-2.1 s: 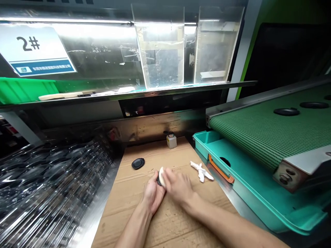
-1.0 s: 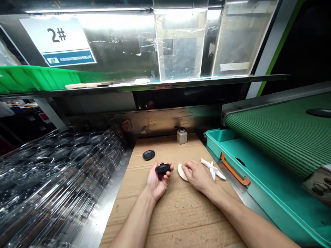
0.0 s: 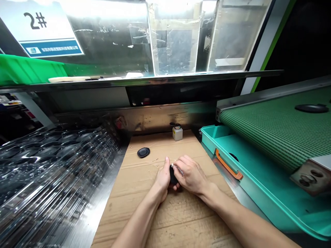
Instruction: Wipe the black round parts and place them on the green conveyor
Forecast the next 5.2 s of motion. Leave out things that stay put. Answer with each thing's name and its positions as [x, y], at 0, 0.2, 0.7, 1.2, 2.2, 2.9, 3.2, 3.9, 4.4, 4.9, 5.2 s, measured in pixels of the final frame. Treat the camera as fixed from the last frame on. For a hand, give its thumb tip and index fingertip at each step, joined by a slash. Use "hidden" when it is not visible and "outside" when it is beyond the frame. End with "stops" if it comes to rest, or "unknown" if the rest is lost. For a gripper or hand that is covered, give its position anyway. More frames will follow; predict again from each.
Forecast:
black round part: [173, 176] [174, 177] [175, 176] [173, 177] [167, 168] [167, 169] [167, 168] [154, 166] [160, 165] [162, 167] [157, 163]
round white wiping pad: [190, 171] [190, 171] [190, 171] [190, 171] [190, 171] [190, 171] [190, 171] [182, 169] [176, 161] [170, 161] [175, 164]
twisted white cloth: [173, 166] [175, 163] [176, 161] [174, 164] [167, 169] [167, 169] [168, 172] [188, 169] [202, 167] stops
left hand: [169, 157]/[180, 173] [170, 157]/[181, 174] [171, 157]/[181, 174] [171, 158]/[179, 171] [166, 159]/[175, 160] [166, 160]/[173, 162] [165, 159]/[174, 160] [144, 160]/[157, 157] [150, 157]/[160, 158] [160, 158]/[166, 156] [153, 156]/[160, 156]
right hand: [176, 167]/[175, 170] [177, 167]/[177, 170] [177, 168]/[176, 171] [175, 168]/[173, 169] [170, 173]/[168, 173] [171, 170]/[171, 171] [171, 172]/[170, 174] [183, 162]/[184, 161] [172, 168]/[171, 160] [169, 169]/[166, 165] [174, 169]/[174, 167]

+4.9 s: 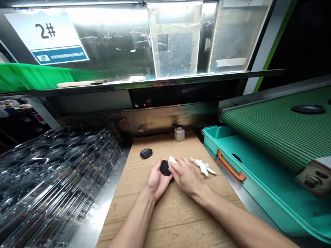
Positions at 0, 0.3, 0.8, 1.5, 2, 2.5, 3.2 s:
black round part: [165, 168] [160, 165] [158, 165] [165, 165] [166, 165] [166, 165] [154, 168]
round white wiping pad: [172, 163] [178, 165] stops
left hand: [162, 159]/[169, 157] [155, 158]/[163, 157] [152, 159]/[160, 158] [174, 168]/[160, 152] [175, 169]/[160, 152] [174, 167]/[167, 156] [158, 172]/[153, 159]
right hand: [172, 170]/[169, 166] [177, 170]/[177, 169] stops

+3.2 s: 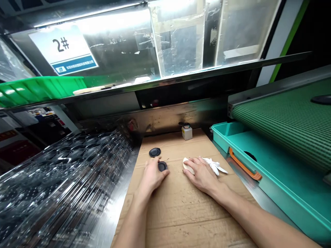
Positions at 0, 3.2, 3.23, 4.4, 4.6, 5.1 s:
black round part: [162, 166] hidden hidden [153, 152] stops
black round part: [322, 100] [291, 87] [271, 95] [177, 163] [175, 162] [178, 163]
round white wiping pad: [187, 164] [192, 162] [192, 162] [181, 154] [179, 160] [191, 154]
left hand: [167, 169]/[161, 157] [297, 83]/[280, 87] [279, 90]/[265, 93] [173, 157]/[179, 154] stops
right hand: [185, 169]/[184, 165] [189, 169]/[190, 163] [189, 170]/[190, 164] [180, 165]/[176, 158] [181, 169]/[176, 159] [189, 158]/[189, 146]

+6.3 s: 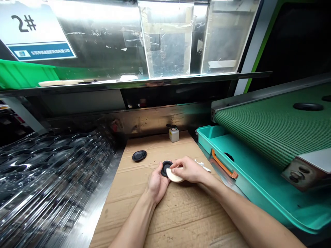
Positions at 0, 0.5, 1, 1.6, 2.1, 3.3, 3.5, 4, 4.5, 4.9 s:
black round part: [167, 168] [165, 168] [167, 166] [161, 165] [156, 169] [161, 168] [161, 169] [156, 168] [163, 171] [170, 177]
round white wiping pad: [174, 175] [168, 162] [170, 160] [176, 165] [177, 167] [177, 164] [178, 162] [175, 173] [180, 172] [180, 172]
twisted white cloth: [203, 167] [203, 167] [203, 167] [203, 167] [203, 167] [203, 167] [203, 167] [203, 167] [180, 160] [171, 169]
left hand: [164, 161]/[171, 160] [163, 162]/[170, 160] [163, 161]/[169, 159] [156, 161]/[164, 157] [151, 161]/[164, 164] [156, 160]/[165, 163] [155, 162]/[166, 163] [150, 161]/[161, 162] [157, 159]/[169, 165] [165, 160]/[174, 170]
right hand: [173, 170]/[169, 169] [169, 163]/[167, 157] [171, 162]/[170, 156] [178, 164]/[176, 159] [177, 164]/[176, 159] [177, 159]/[174, 157] [177, 157]/[176, 156] [178, 163]/[177, 165] [181, 162]/[183, 165] [172, 170]/[172, 171]

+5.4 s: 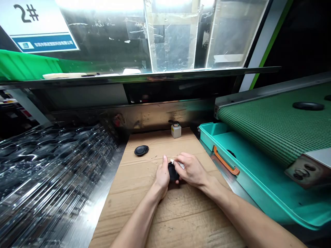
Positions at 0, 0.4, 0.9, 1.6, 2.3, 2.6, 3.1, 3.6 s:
black round part: [173, 172] [168, 168] [167, 168] [161, 161] [165, 162] [163, 164] [161, 164] [145, 180]
round white wiping pad: [180, 167] [180, 167] [180, 167] [180, 167] [179, 169] [168, 162] [171, 158] [176, 161]
twisted white cloth: [176, 163] [173, 164] [170, 168] [187, 154] [196, 161] stops
left hand: [167, 155]/[178, 165] [162, 155]/[171, 164] [165, 156]/[171, 164] [157, 152]/[166, 154] [175, 166]/[159, 146] [158, 155]/[164, 153] [157, 156]/[163, 154] [159, 167]/[148, 174]
right hand: [176, 164]/[175, 167] [173, 163]/[170, 163] [174, 169]/[171, 171] [187, 154]/[187, 155] [176, 172]/[173, 167] [169, 167]/[168, 158] [169, 165]/[168, 160] [174, 166]/[174, 162]

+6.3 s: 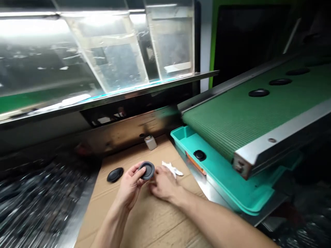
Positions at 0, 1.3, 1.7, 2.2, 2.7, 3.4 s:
black round part: [146, 171] [140, 186] [139, 186] [139, 186] [139, 184] [142, 184]
round white wiping pad: hidden [137, 175] [137, 191] [150, 169] [147, 176] [148, 196]
left hand: [146, 169]/[145, 161] [134, 179]/[140, 176] [133, 179]/[139, 177] [131, 180]/[140, 177] [131, 181]/[136, 177] [134, 179]/[141, 176]
right hand: [150, 184]/[151, 177] [138, 191]/[135, 182] [138, 193]/[134, 183] [149, 175]/[148, 167] [147, 177]/[150, 166] [146, 192]/[145, 192]

